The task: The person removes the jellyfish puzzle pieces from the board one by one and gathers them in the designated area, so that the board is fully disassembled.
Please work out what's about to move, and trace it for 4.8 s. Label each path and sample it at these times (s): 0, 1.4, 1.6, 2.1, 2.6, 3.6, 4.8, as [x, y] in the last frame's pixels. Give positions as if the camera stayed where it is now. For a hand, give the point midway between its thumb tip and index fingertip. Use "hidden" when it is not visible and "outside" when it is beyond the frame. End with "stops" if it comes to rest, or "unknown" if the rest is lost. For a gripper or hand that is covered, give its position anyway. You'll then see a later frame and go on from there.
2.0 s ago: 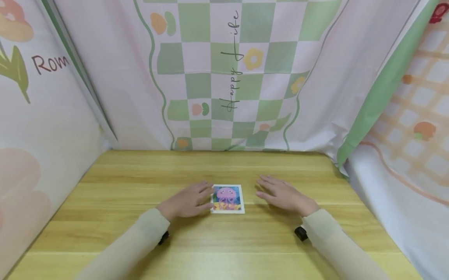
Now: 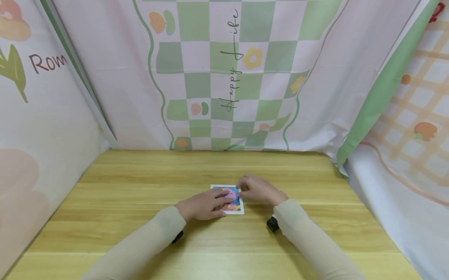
light blue and pink corner puzzle piece: [234, 191] [237, 189] [244, 189] [274, 186] [295, 187] [297, 188] hidden
right hand: [246, 192] [246, 189] [253, 188] [283, 184] [304, 184] [304, 183] [260, 183]

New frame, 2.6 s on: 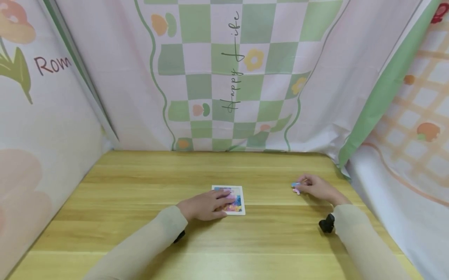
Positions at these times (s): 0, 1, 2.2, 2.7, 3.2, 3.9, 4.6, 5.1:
pink puzzle piece with jellyfish eyes: [227, 189] [227, 189] [227, 189] [227, 189] [227, 189] [227, 190] [227, 190] [245, 188]
right hand: [305, 185] [305, 184] [261, 184] [242, 190] [239, 193] [240, 192] [237, 188] [254, 186]

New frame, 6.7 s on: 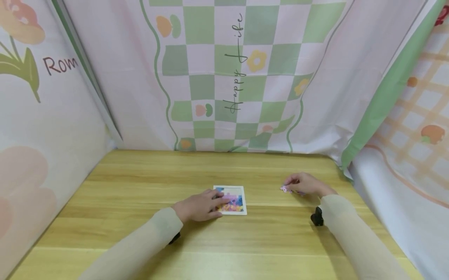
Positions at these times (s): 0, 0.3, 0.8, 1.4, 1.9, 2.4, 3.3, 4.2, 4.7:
right hand: [294, 187] [294, 187] [292, 185] [272, 183] [249, 187] [233, 191] [229, 192] [230, 189] [235, 186]

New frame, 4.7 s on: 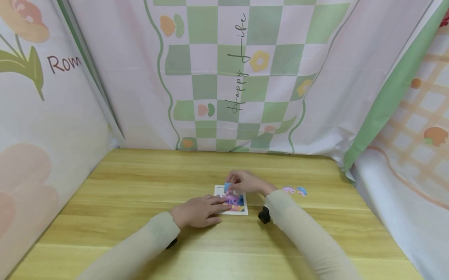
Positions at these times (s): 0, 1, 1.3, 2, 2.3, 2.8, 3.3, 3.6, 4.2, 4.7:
blue corner puzzle piece with pink tab: [228, 187] [267, 186] [272, 187] stops
right hand: [237, 186] [275, 184] [280, 185] [282, 186] [283, 187] [283, 186] [276, 187] [266, 191] [253, 199] [251, 200]

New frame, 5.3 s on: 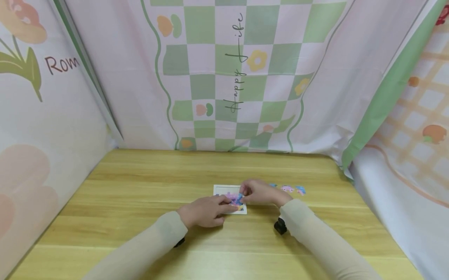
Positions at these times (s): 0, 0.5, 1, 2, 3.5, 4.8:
dark blue and purple edge puzzle piece: [239, 198] [238, 197] [247, 197] [295, 197] [304, 199] hidden
right hand: [250, 199] [248, 197] [256, 195] [306, 194] [314, 196] [269, 190]

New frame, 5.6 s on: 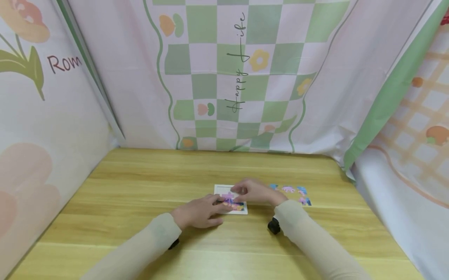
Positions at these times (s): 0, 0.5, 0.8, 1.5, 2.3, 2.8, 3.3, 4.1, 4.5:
pink and purple tentacle puzzle piece: [229, 198] [229, 198] [229, 197] [230, 196] [256, 195] [281, 195] [291, 197] stops
right hand: [241, 196] [240, 198] [240, 197] [240, 195] [264, 191] [289, 191] [299, 194] stops

